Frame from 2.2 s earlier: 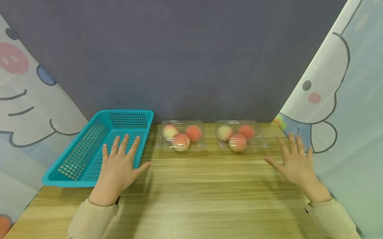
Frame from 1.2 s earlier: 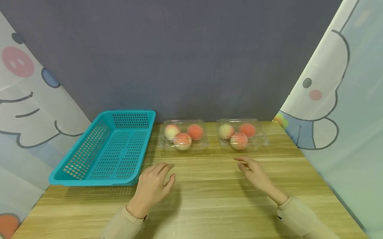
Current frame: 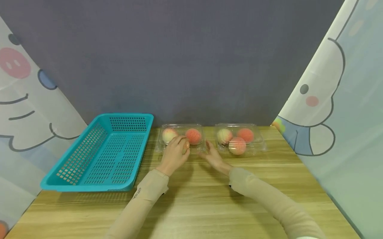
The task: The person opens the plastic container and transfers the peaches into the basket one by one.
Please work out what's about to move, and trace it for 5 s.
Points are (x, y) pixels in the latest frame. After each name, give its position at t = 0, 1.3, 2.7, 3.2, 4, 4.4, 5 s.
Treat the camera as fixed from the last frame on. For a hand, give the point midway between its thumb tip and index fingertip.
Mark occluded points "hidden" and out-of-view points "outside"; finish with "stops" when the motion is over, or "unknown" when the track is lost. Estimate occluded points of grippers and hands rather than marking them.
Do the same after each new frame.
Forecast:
left hand: (187, 146) (188, 148) (196, 146) (196, 146) (197, 146) (195, 143) (195, 144)

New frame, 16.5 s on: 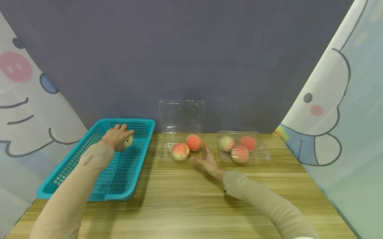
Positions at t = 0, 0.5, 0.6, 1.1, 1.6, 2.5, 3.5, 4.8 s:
pale yellow and pink peach: (126, 140) (128, 140) (128, 141) (132, 138) stops
left hand: (125, 142) (128, 141) (128, 141) (132, 139) (133, 139) (133, 140) (132, 141) (132, 136)

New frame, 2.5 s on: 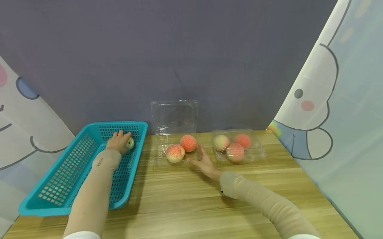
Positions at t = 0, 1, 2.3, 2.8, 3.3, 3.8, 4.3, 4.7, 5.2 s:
pale yellow and pink peach: (126, 143) (126, 143) (124, 143) (118, 147) stops
left hand: (125, 144) (124, 145) (124, 140) (129, 135) (139, 131) (166, 139) (177, 145) (180, 148) (182, 154)

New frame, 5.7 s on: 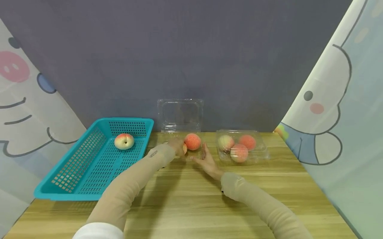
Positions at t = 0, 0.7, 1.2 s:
red and yellow speckled peach: (180, 149) (177, 144) (174, 140)
left hand: (184, 153) (180, 147) (178, 143)

